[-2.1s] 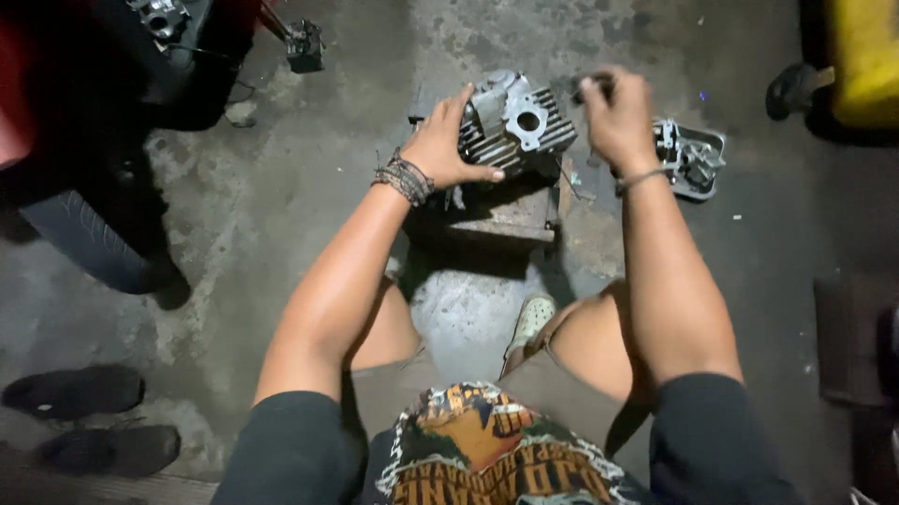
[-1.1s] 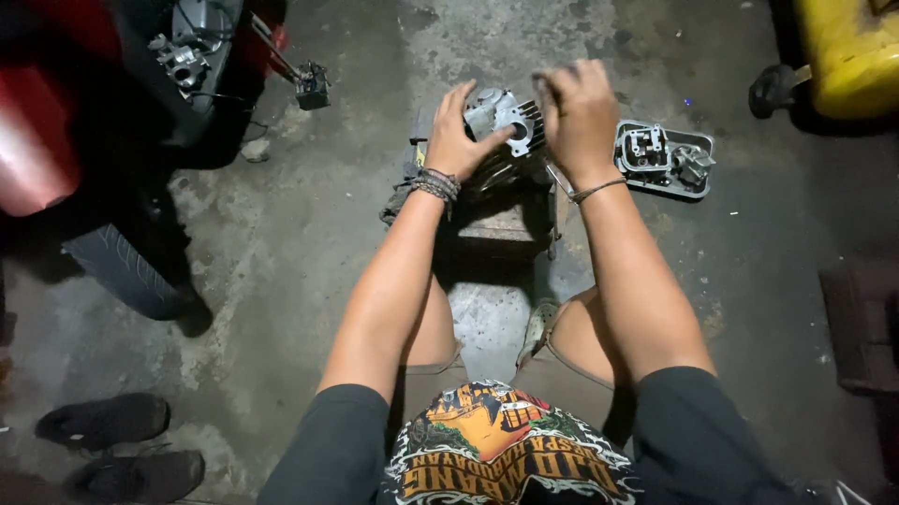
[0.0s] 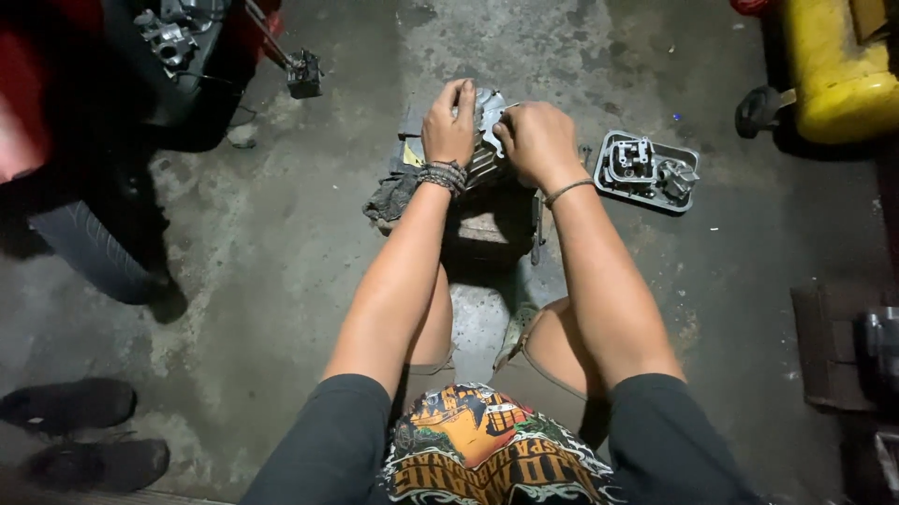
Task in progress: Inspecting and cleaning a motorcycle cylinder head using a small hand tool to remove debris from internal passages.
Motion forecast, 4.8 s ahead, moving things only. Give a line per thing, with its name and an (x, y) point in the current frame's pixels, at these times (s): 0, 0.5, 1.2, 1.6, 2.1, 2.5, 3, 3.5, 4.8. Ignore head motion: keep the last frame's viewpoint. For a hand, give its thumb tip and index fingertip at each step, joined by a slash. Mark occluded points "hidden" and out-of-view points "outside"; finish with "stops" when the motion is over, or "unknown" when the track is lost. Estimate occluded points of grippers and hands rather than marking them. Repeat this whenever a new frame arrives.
small bent metal scraping tool: (511, 108) (532, 117) (569, 70) (526, 116) (508, 116) (589, 91) (511, 120) (563, 99) (529, 111)
right hand: (498, 125)/(513, 139) (517, 118)/(521, 134) (588, 85)/(566, 62) (509, 124)/(511, 130) (499, 126)/(503, 128) (571, 73)/(564, 85) (510, 129)/(508, 134) (547, 104)/(542, 108) (526, 116)/(519, 120)

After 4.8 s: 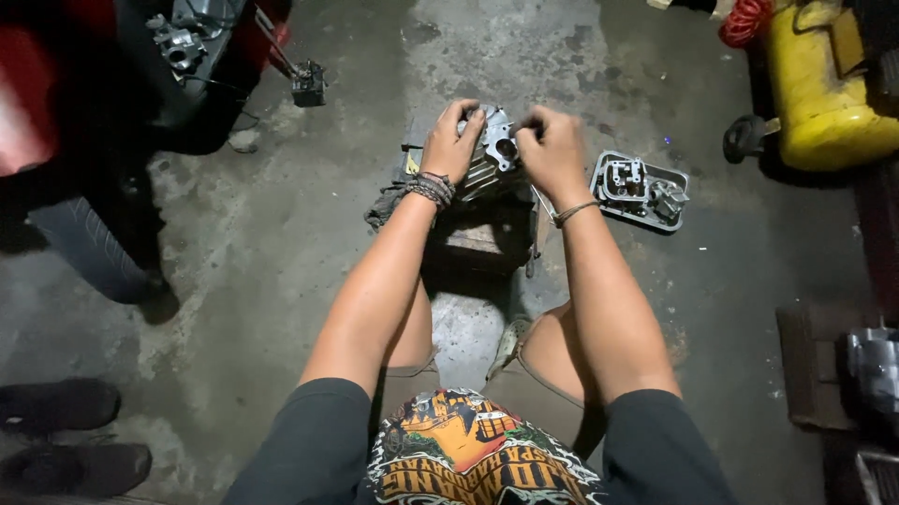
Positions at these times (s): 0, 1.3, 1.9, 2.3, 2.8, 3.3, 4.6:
finned metal cylinder head: (492, 153) (487, 151) (467, 164) (474, 176) (476, 153) (489, 143) (493, 142)
small bent metal scraping tool: (528, 128) (516, 129) (500, 139) (496, 160) (513, 116) (518, 118) (521, 120)
left hand: (482, 112)/(479, 103) (480, 109)/(476, 101) (452, 137)/(443, 113) (472, 156)/(461, 128) (460, 124)/(442, 110) (484, 108)/(470, 93) (482, 87)/(486, 78)
right hand: (525, 132)/(518, 136) (502, 144)/(528, 141) (488, 155)/(505, 149) (496, 179)/(496, 169) (516, 124)/(514, 113) (510, 130)/(521, 128) (517, 130)/(515, 124)

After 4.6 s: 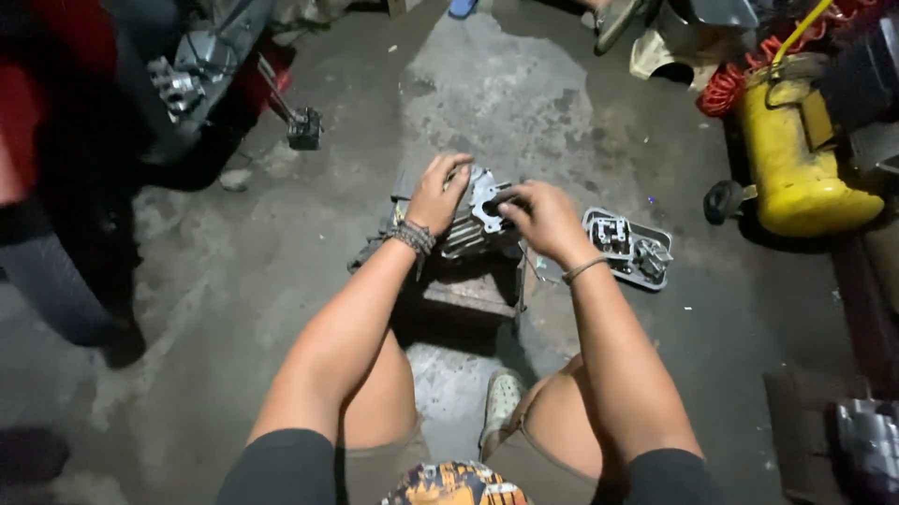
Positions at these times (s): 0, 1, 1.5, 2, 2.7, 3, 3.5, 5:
small bent metal scraping tool: (506, 198) (506, 190) (549, 175) (520, 189) (552, 170) (511, 194) (547, 154) (496, 197)
right hand: (501, 207)/(499, 201) (494, 203)/(504, 203) (537, 168)/(532, 162) (504, 191)/(504, 188) (537, 165)/(529, 147) (496, 200)/(492, 188) (533, 158)/(520, 142) (488, 204)/(490, 206)

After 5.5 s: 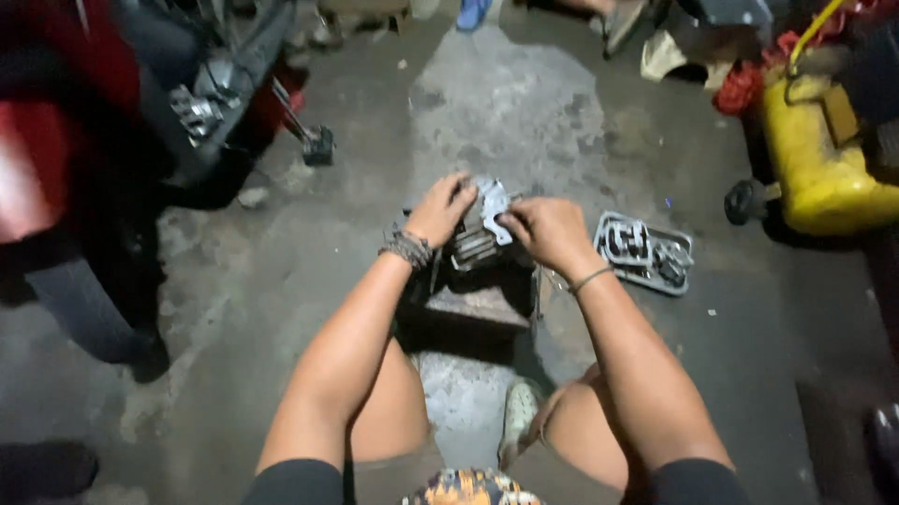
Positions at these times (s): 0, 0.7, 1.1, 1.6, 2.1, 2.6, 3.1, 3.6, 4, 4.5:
small bent metal scraping tool: (511, 209) (511, 200) (580, 174) (535, 206) (506, 210) (571, 189) (507, 212) (515, 203) (515, 205) (525, 206)
right hand: (506, 219)/(511, 221) (500, 215)/(502, 215) (582, 167)/(575, 175) (521, 206)/(519, 215) (500, 223)/(509, 219) (552, 183)/(557, 191) (505, 215)/(512, 209) (507, 215)/(508, 216) (516, 210)/(518, 205) (516, 209)/(516, 220)

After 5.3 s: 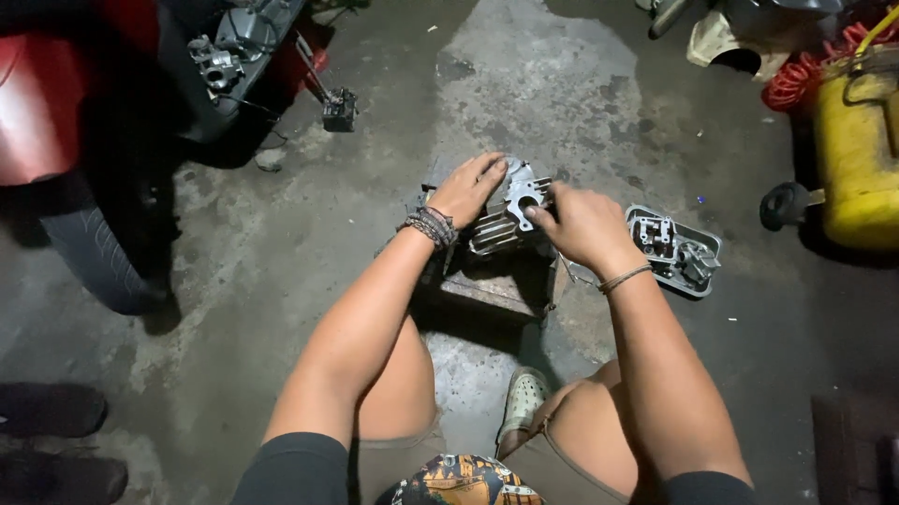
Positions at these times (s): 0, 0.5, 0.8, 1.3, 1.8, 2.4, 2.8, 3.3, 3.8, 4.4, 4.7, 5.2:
small bent metal scraping tool: (546, 194) (532, 199) (605, 143) (575, 190) (537, 188) (540, 188) (613, 150) (576, 182) (582, 156) (561, 177) (552, 179) (542, 190)
right hand: (531, 215)/(553, 209) (527, 211)/(543, 196) (618, 160)/(624, 148) (561, 203)/(578, 191) (534, 202)/(542, 197) (526, 201)/(545, 204) (606, 147)/(606, 142) (563, 199)/(586, 198) (574, 161)/(579, 162) (544, 174)/(550, 184) (554, 173)/(565, 184) (531, 207)/(537, 197)

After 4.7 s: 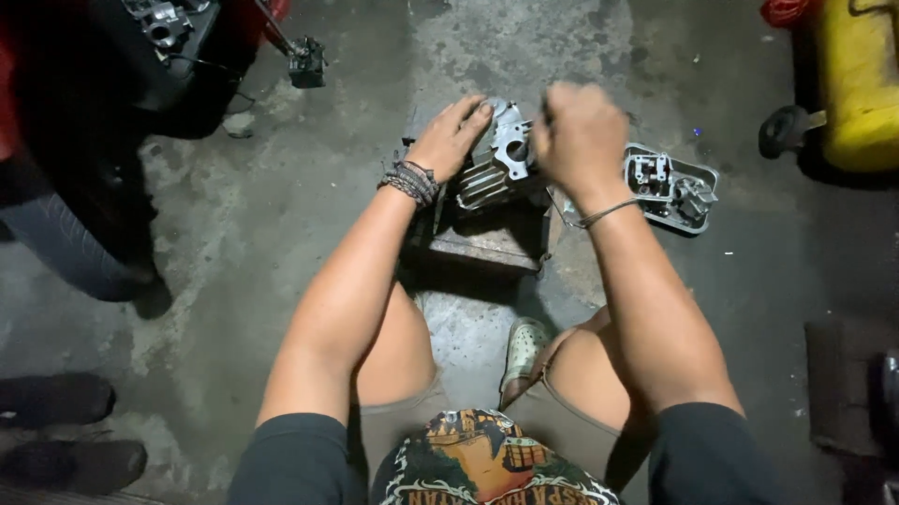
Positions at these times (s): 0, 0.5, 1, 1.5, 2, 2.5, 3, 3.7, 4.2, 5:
small bent metal scraping tool: (541, 119) (531, 133) (576, 112) (578, 95) (519, 137) (575, 106) (576, 105) (596, 99) (604, 101) (607, 136)
right hand: (543, 113)/(555, 124) (519, 153)/(526, 141) (560, 115)/(564, 116) (569, 75)/(573, 73) (507, 152)/(529, 151) (562, 103)/(562, 107) (583, 91)/(581, 101) (596, 84)/(591, 95) (602, 83)/(601, 95) (598, 124)/(606, 137)

